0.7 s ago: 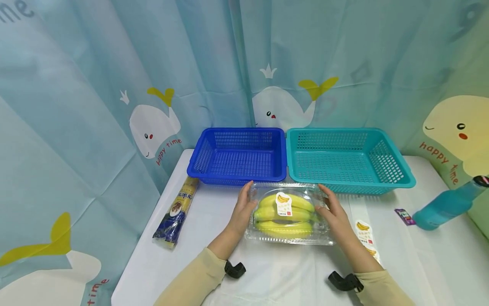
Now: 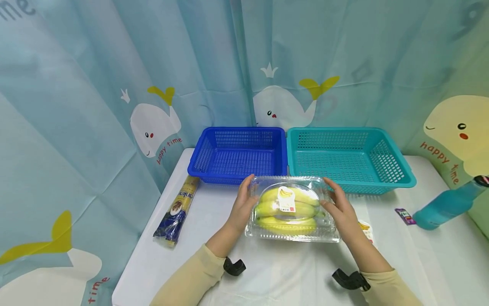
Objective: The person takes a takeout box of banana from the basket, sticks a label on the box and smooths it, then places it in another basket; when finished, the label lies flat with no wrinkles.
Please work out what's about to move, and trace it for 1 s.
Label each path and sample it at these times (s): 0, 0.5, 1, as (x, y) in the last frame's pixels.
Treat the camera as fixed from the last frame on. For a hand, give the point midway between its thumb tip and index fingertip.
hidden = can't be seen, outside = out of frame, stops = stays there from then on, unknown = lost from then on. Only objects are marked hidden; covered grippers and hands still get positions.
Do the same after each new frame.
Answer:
clear plastic box of bananas: (290, 209) (300, 191) (313, 167)
left hand: (264, 184) (272, 165) (286, 143)
right hand: (332, 187) (344, 168) (360, 147)

